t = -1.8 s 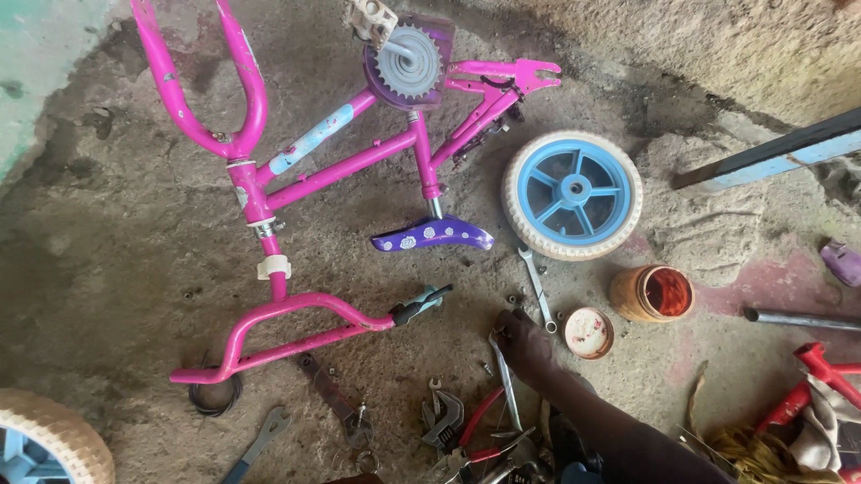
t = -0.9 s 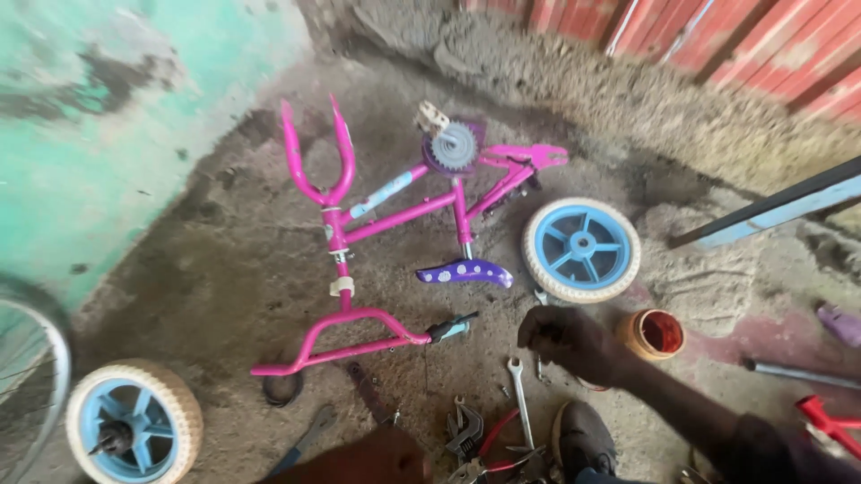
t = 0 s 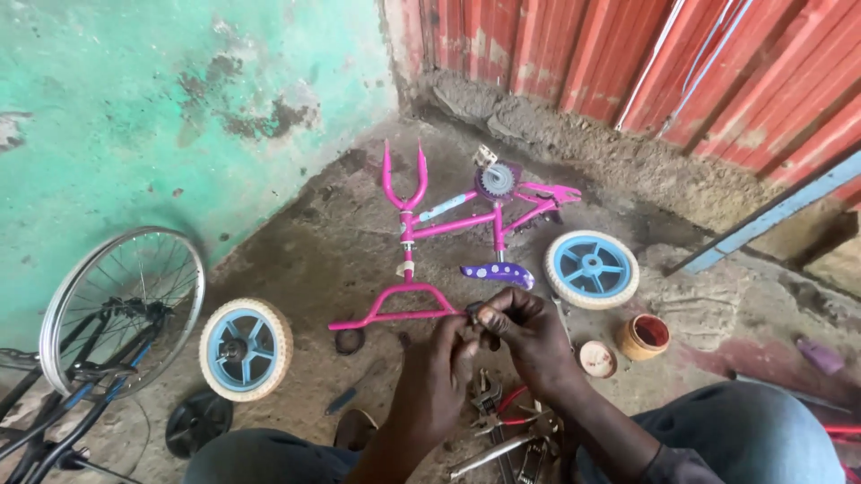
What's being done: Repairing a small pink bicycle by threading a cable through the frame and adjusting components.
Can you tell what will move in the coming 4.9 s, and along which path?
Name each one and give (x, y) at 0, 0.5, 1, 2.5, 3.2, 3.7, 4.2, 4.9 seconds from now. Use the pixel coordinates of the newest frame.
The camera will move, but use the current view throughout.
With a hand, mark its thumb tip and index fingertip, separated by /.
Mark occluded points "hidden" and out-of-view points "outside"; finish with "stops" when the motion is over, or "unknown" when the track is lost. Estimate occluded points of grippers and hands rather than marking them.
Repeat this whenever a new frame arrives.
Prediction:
thin steel brake cable: hidden hidden hidden (523, 223) (512, 228) (514, 228) (512, 229) (505, 240)
left hand: (470, 349)/(468, 316) (494, 323)/(496, 327) (351, 225)/(362, 225) (490, 220)/(487, 212) (487, 224)/(487, 221) (488, 224)/(488, 222) (489, 223)/(489, 221) (485, 225)/(485, 231)
right hand: (478, 319)/(480, 324) (518, 337)/(511, 345) (579, 347)/(570, 380) (573, 239)/(569, 231) (546, 239)/(546, 237) (546, 240)/(544, 237) (542, 240)/(543, 238) (521, 251)/(525, 240)

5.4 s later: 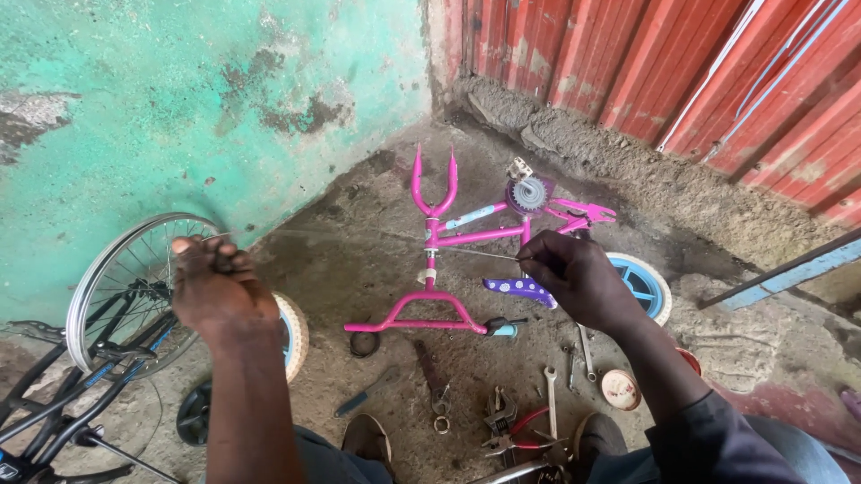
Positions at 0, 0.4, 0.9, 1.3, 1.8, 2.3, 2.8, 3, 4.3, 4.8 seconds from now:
thin steel brake cable: (377, 238) (468, 274) (411, 231) (425, 235) (511, 296) (484, 352) (470, 334) (349, 371) (352, 362) (347, 356)
left hand: (181, 250)/(196, 245) (449, 278)/(446, 230) (264, 232)/(281, 246) (286, 236)/(275, 230) (507, 297)/(512, 289) (460, 351)/(462, 351) (463, 341)/(466, 336) (468, 350)/(473, 347) (476, 355)/(481, 351) (469, 340)/(474, 340)
right hand: (529, 271)/(522, 263) (494, 283)/(488, 280) (573, 258)/(571, 250) (575, 257)/(568, 243) (517, 297)/(518, 290) (529, 353)/(535, 358) (494, 350)/(484, 357) (495, 340)/(483, 350) (493, 354)/(484, 362) (490, 359)/(482, 367)

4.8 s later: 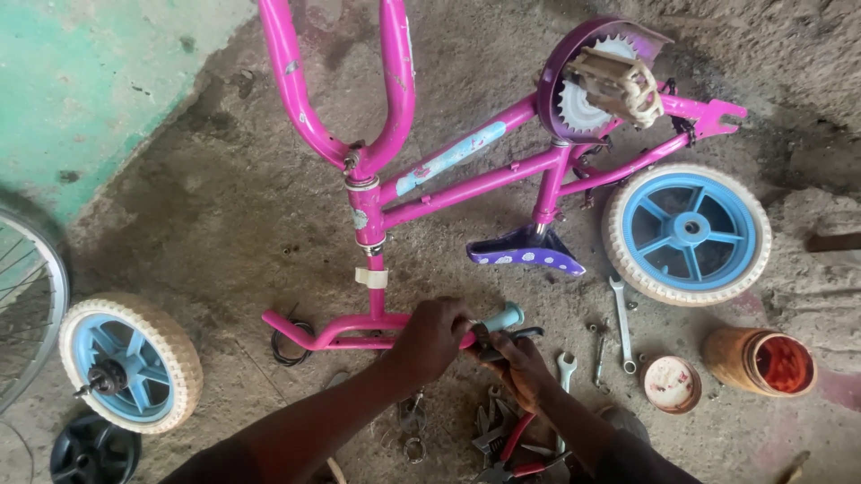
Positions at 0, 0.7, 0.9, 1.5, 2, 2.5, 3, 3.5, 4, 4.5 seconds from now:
left hand: (461, 325)/(468, 324) (478, 349)/(478, 346) (474, 344)/(478, 341) (477, 349)/(485, 345) (475, 343)/(483, 346) (476, 344)/(482, 351) (482, 341)/(484, 350) (480, 348)/(488, 349) (484, 341)/(491, 345) (486, 359)/(501, 352)

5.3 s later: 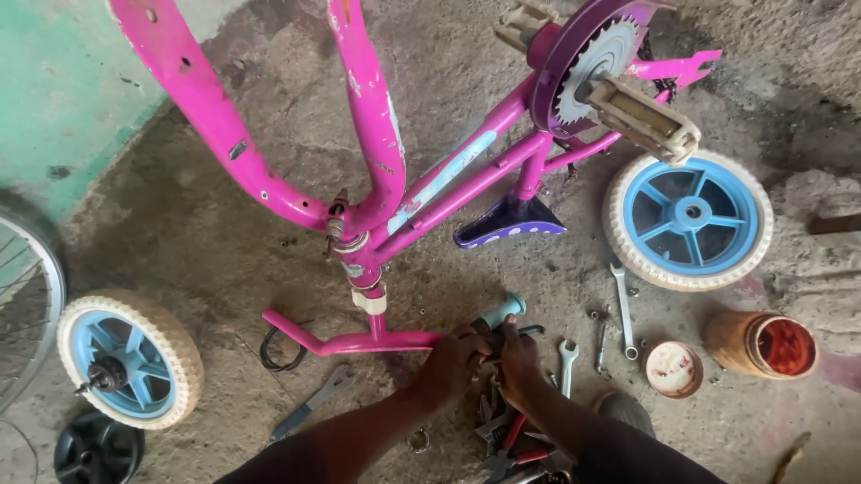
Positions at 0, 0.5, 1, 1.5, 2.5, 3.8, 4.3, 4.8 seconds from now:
thin steel brake cable: hidden hidden hidden hidden (366, 355) (371, 354) (370, 350) (382, 346)
left hand: (479, 359)/(489, 359) (478, 356)/(486, 356) (480, 359)/(486, 359) (483, 352)/(486, 352) (487, 332)/(490, 335) (466, 361)/(465, 364) (465, 372)/(472, 361) (467, 365)/(474, 360)
right hand: (514, 320)/(492, 336) (515, 318)/(491, 340) (511, 319)/(492, 341) (513, 315)/(496, 330) (515, 337)/(491, 307) stops

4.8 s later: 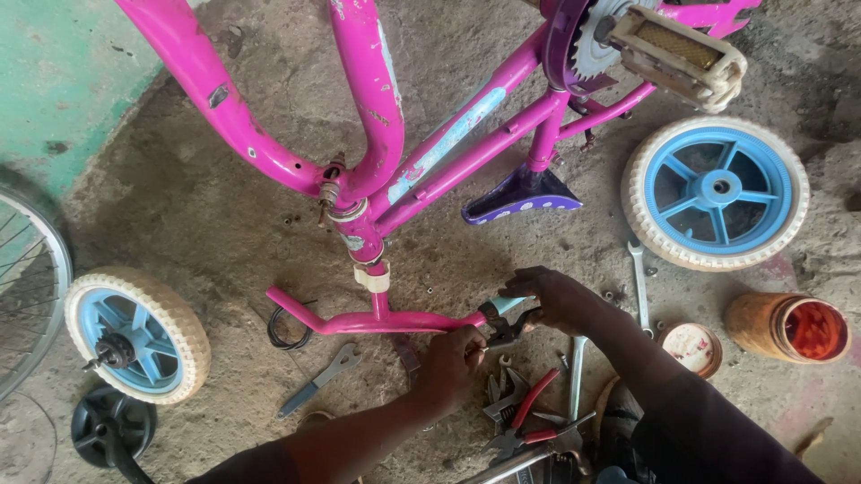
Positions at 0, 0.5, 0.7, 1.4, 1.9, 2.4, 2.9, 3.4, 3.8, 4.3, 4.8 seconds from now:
small pink bicycle frame: (468, 163) (467, 163) (466, 164) (457, 156) hidden hidden (346, 223) (354, 238) (334, 260) (386, 183) (399, 190)
thin steel brake cable: (390, 332) (396, 331) (396, 331) (386, 325) (364, 283) (440, 252) (441, 262) (424, 262) (424, 268) (413, 274) (409, 288)
left hand: (478, 353)/(484, 348) (481, 350)/(477, 354) (480, 349)/(479, 352) (475, 339)/(476, 341) (450, 273)/(454, 282) (438, 254)/(441, 266) (441, 272)/(450, 292) (410, 268)/(408, 289) (411, 280)/(408, 304) (405, 285)/(401, 312) (389, 311)/(387, 337)
right hand: (528, 327)/(497, 294) (531, 327)/(499, 293) (531, 328)/(498, 293) (524, 324)/(509, 282) (515, 266)/(503, 240) (500, 287)/(495, 235) (491, 297)/(488, 242) (497, 303)/(489, 245) (494, 308)/(488, 249) (444, 276)/(435, 262) (466, 289)/(450, 269)

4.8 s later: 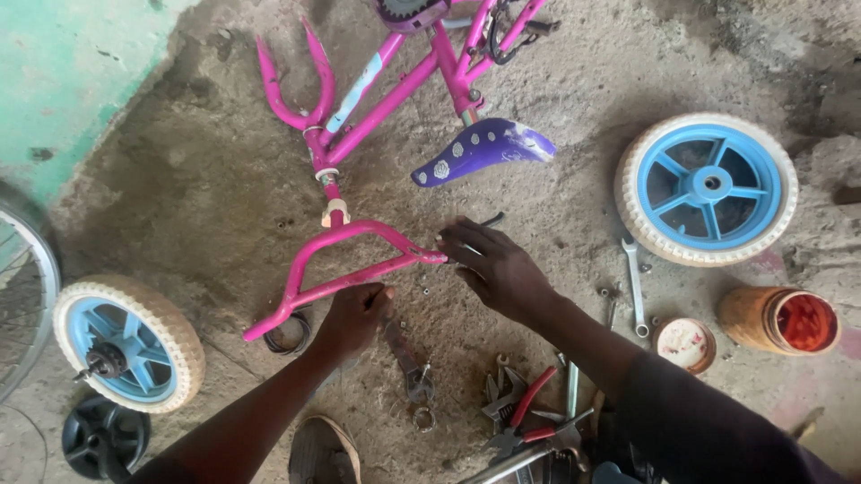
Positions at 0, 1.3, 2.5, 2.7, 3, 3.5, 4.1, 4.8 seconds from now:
coiled black cable housing: (287, 331) (298, 348) outside outside (224, 443) (223, 429) outside (203, 458)
left hand: (388, 294)/(386, 319) (297, 365)/(300, 349) outside outside (23, 450)/(116, 439) outside unknown
right hand: (458, 270)/(442, 251) (541, 388)/(533, 374) outside outside outside outside outside outside

